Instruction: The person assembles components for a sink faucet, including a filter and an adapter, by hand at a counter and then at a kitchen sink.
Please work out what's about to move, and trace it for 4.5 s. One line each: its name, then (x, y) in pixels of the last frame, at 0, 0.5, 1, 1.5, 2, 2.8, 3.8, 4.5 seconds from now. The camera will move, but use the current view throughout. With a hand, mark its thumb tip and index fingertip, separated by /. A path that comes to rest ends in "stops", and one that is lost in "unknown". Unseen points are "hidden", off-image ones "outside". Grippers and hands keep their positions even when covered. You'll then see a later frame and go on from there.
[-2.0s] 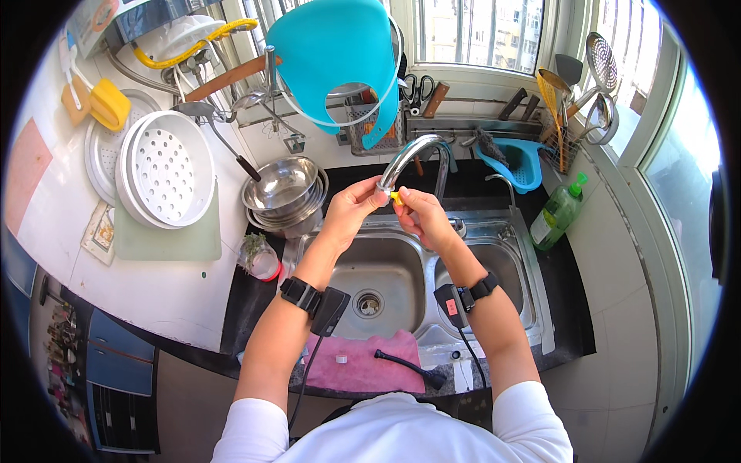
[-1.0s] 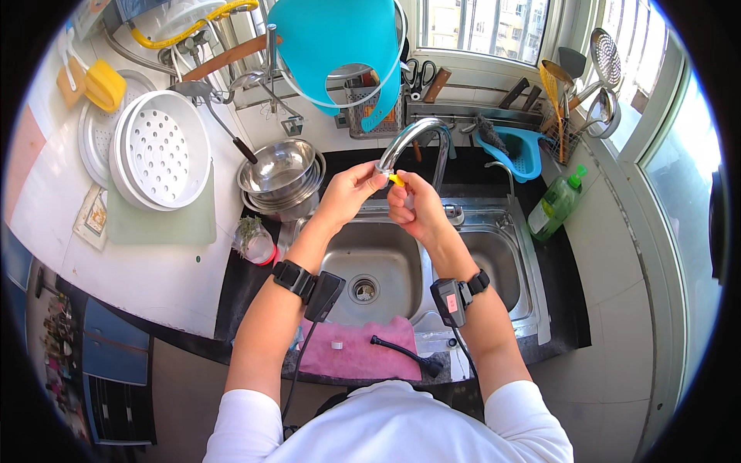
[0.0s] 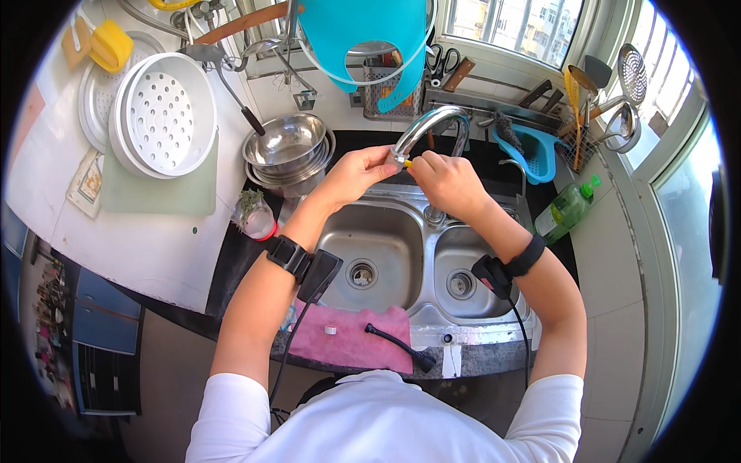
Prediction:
black flexible faucet sprayer: (402, 344) (402, 344) (402, 335) (375, 240) (375, 213) (369, 202) (372, 202) (373, 215)
left hand: (396, 169)/(404, 153) (354, 221)/(359, 208) (365, 302)/(374, 289) (382, 206)/(398, 201) (387, 175)/(400, 171) (399, 179)/(398, 167) (407, 178)/(389, 165) (400, 179)/(398, 171)
right hand: (413, 174)/(423, 172) (428, 266)/(431, 261) (397, 332)/(400, 327) (381, 231)/(386, 229) (380, 199)/(386, 198) (373, 204)/(374, 205) (368, 204)/(375, 201) (370, 209)/(367, 205)

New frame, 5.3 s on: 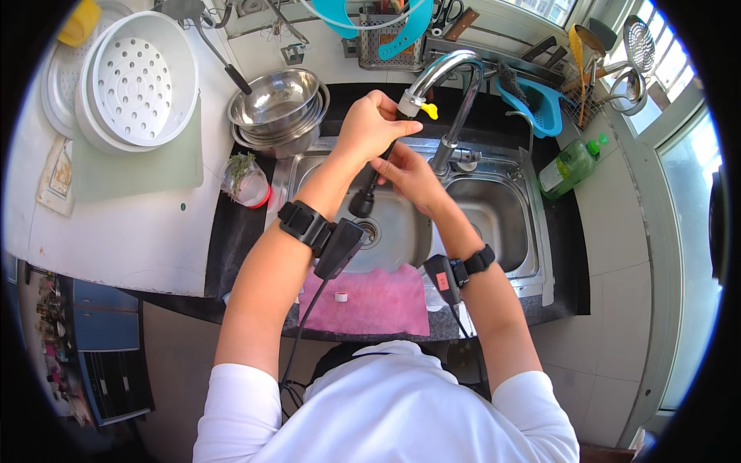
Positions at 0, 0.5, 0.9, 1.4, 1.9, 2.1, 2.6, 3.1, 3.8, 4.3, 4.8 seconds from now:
black flexible faucet sprayer: (377, 171) (379, 157) (371, 165) (383, 161) (380, 160) (382, 163) (380, 164) (385, 153) (384, 156) (387, 160) (381, 161)
left hand: (420, 126)/(400, 114) (417, 129)/(405, 116) (418, 130)/(405, 116) (417, 130)/(399, 116) (406, 137)/(398, 125) (406, 138)/(398, 127) (398, 147)/(400, 140) (400, 139)/(403, 131) (406, 124)/(418, 118) (412, 126)/(402, 122) (401, 138)/(398, 139)
right hand: (373, 162)/(374, 158) (378, 167)/(376, 162) (369, 170)/(370, 167) (374, 168)/(377, 155) (363, 172)/(362, 168) (367, 172)/(366, 174) (363, 189)/(377, 178) (372, 182)/(385, 167) (374, 164)/(380, 170) (374, 164)/(377, 158) (475, 147)/(482, 154)

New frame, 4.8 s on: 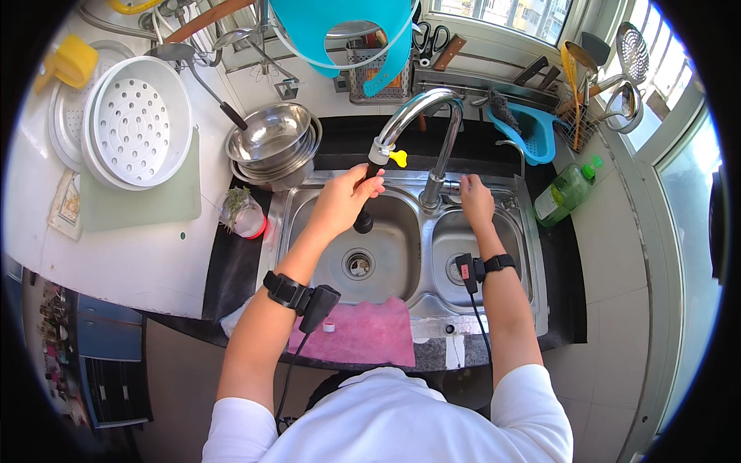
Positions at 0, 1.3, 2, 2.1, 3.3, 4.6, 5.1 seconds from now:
white cloth with blue trim: (235, 319) (235, 319) (235, 319) (235, 319) (261, 316) (341, 191) (381, 201)
left hand: (378, 178)/(377, 177) (377, 174)/(374, 176) (378, 175)/(375, 178) (378, 175)/(375, 178) (262, 307)/(253, 301) (354, 153)/(366, 152) (376, 161)/(396, 167)
right hand: (463, 178)/(471, 185) (466, 188)/(463, 187) (462, 189)/(464, 189) (461, 189)/(464, 190) (373, 306)/(377, 303) (399, 214)/(394, 212) (416, 110)/(401, 122)

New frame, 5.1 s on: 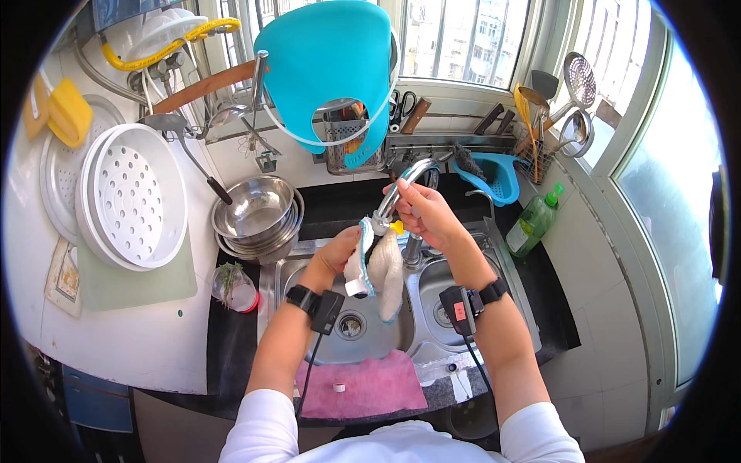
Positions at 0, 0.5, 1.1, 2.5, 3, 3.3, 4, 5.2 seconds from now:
white cloth with blue trim: (377, 266) (368, 248) (371, 262) (390, 260) (395, 255) (392, 256) (399, 248) (371, 254)
left hand: (367, 230)/(384, 232) (380, 237)/(384, 231) (404, 245)/(408, 228) (384, 250)/(390, 226) (383, 252)/(387, 232) (382, 254)/(384, 234) (391, 256)/(390, 233) (388, 235)/(390, 222)
right hand: (403, 182)/(389, 193) (401, 183)/(390, 194) (401, 185)/(392, 198) (390, 226)/(390, 212) (395, 233)/(393, 221) (397, 228)/(396, 221) (400, 234)/(395, 222) (382, 183)/(376, 198)

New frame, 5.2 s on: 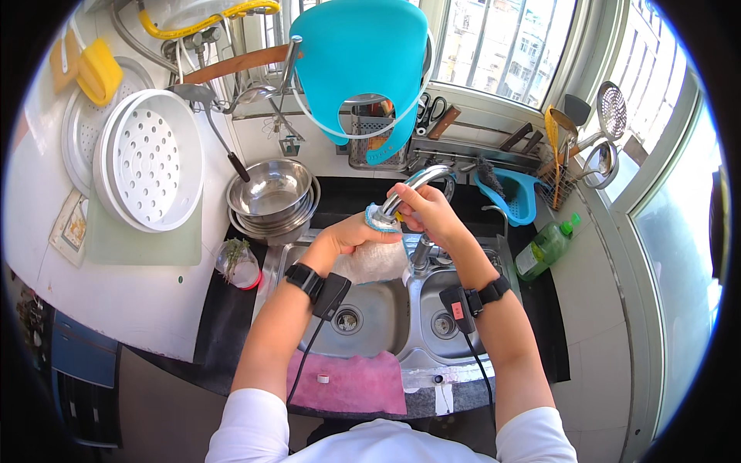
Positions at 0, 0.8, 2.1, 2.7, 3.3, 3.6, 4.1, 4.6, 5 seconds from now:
white cloth with blue trim: (375, 252) (356, 255) (301, 299) (235, 360) stops
left hand: (398, 237)/(402, 225) (398, 224)/(388, 223) (307, 283)/(298, 284) (362, 301)/(351, 265) (358, 280)/(353, 264) (358, 282)/(354, 267) (348, 286)/(354, 264) (354, 292)/(356, 269) (368, 295)/(362, 269)
right hand: (399, 184)/(391, 198) (402, 190)/(395, 204) (450, 234)/(452, 239) (446, 250)/(448, 251) (449, 252)/(445, 254) (450, 252)/(446, 255) (454, 252)/(454, 254) (451, 255)/(456, 256) (382, 287)/(383, 264)

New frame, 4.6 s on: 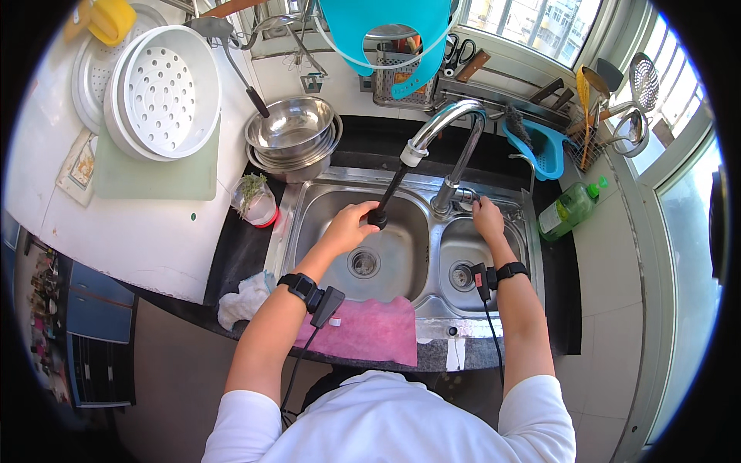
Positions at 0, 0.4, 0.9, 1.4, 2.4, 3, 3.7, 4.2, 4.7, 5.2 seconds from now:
left hand: (373, 230)/(376, 205) (387, 234)/(382, 207) (399, 215)/(391, 213) (388, 244)/(394, 236) (380, 239)/(388, 219) (373, 238)/(386, 215) (381, 230)/(373, 210) (382, 219)/(364, 213) (367, 235)/(367, 206) (382, 232)/(379, 211)
right hand: (475, 202)/(480, 204) (402, 225)/(404, 202) (386, 206)/(391, 207) (387, 205)/(391, 208) (479, 199)/(481, 200) (481, 200)/(481, 201) (473, 203)/(477, 208) stops

